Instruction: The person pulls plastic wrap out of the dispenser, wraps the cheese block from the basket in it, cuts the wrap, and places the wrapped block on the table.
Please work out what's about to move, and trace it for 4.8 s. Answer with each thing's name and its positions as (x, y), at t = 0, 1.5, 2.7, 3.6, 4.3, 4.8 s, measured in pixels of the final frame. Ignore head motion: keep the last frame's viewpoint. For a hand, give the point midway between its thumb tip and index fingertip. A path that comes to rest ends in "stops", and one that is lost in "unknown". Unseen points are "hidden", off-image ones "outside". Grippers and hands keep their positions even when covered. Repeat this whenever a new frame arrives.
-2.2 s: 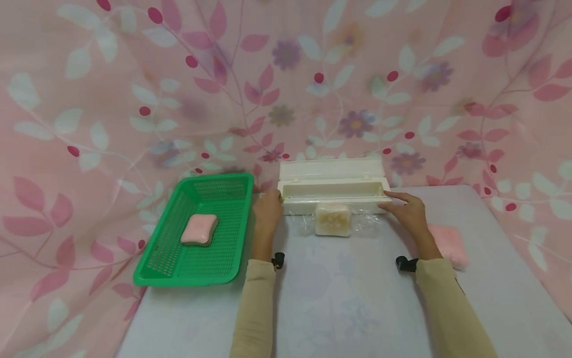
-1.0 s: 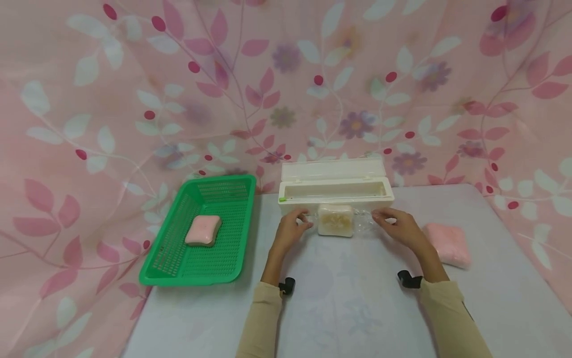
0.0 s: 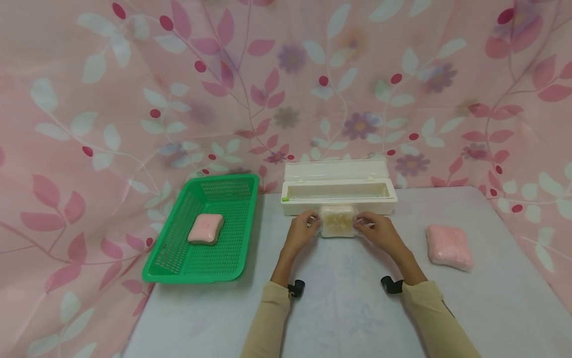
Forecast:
white block in plastic wrap: (338, 222) (338, 266) (340, 267) (341, 267) (340, 272) (342, 274)
left hand: (318, 221) (345, 242) (332, 278) (333, 299) (330, 280) (331, 274)
right hand: (354, 223) (339, 294) (358, 287) (350, 295) (350, 279) (351, 275)

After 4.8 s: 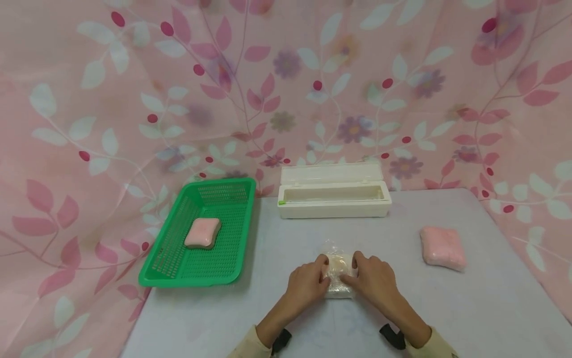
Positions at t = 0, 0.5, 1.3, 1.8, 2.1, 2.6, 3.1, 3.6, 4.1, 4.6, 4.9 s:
left hand: (327, 275) (338, 283) (331, 291) (329, 296) (328, 294) (344, 295) (325, 283) (338, 287) (328, 280) (335, 299) (333, 293)
right hand: (347, 276) (352, 275) (341, 270) (340, 287) (342, 287) (356, 267) (362, 264) (365, 264) (360, 270) (349, 291) (342, 296)

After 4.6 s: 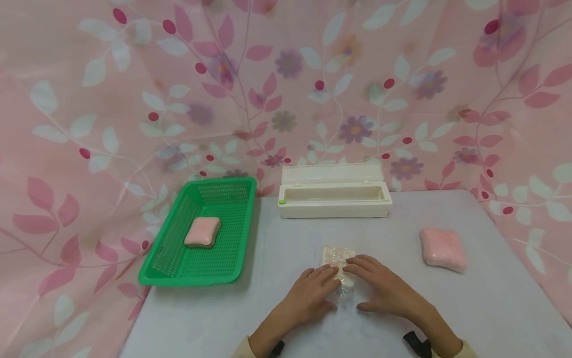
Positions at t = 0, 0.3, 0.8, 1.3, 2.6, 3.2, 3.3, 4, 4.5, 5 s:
white block in plastic wrap: (339, 267) (339, 267) (339, 269) (340, 269) (340, 271) (339, 272) (339, 271) (338, 285) stops
left hand: (335, 299) (333, 294) (330, 280) (329, 271) (328, 283) (326, 278) (326, 277) (320, 263) (330, 291) (330, 290)
right hand: (349, 291) (343, 296) (345, 281) (343, 275) (345, 288) (348, 280) (348, 279) (348, 270) (342, 293) (343, 293)

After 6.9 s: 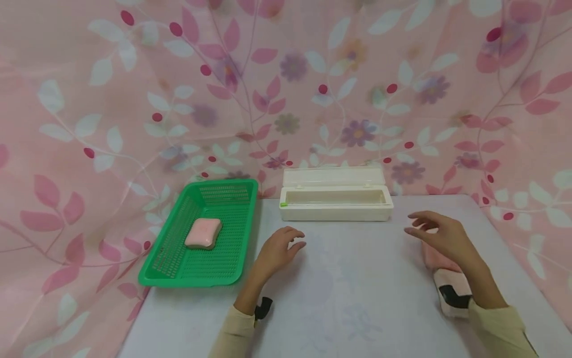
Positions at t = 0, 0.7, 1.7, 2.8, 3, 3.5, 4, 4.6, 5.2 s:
clear plastic wrap sheet: hidden (336, 198) (337, 196) (341, 195) (340, 195) (337, 192) (336, 187) (336, 176) (339, 161)
left hand: (303, 243) (300, 225) (298, 201) (310, 194) (299, 196) (291, 191) (289, 180) (283, 164) (280, 136)
right hand: (409, 226) (376, 200) (377, 184) (377, 183) (378, 182) (380, 182) (381, 177) (388, 159) (403, 129)

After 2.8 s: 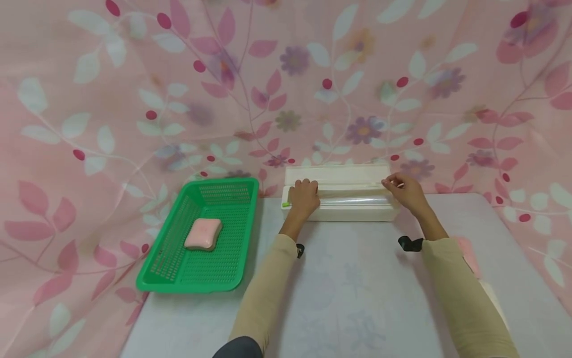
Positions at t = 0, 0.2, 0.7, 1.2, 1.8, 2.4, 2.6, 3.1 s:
clear plastic wrap sheet: (345, 195) (344, 195) (341, 192) (340, 187) (340, 177) (344, 162) (346, 156) hidden
left hand: (313, 194) (301, 196) (293, 191) (291, 180) (285, 164) (280, 136) (277, 127) unknown
right hand: (384, 182) (385, 182) (387, 182) (388, 177) (396, 158) (414, 127) (421, 117) unknown

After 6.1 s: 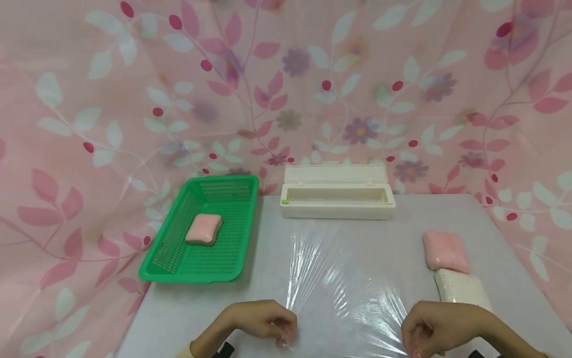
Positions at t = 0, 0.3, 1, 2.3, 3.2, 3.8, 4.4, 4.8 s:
pink square block: (204, 229) (204, 229) (204, 229) (204, 229) (207, 229) (207, 222) (239, 216) (271, 228)
left hand: (285, 342) (285, 347) (281, 343) (216, 215) (206, 229) (206, 221) (234, 219) (266, 233)

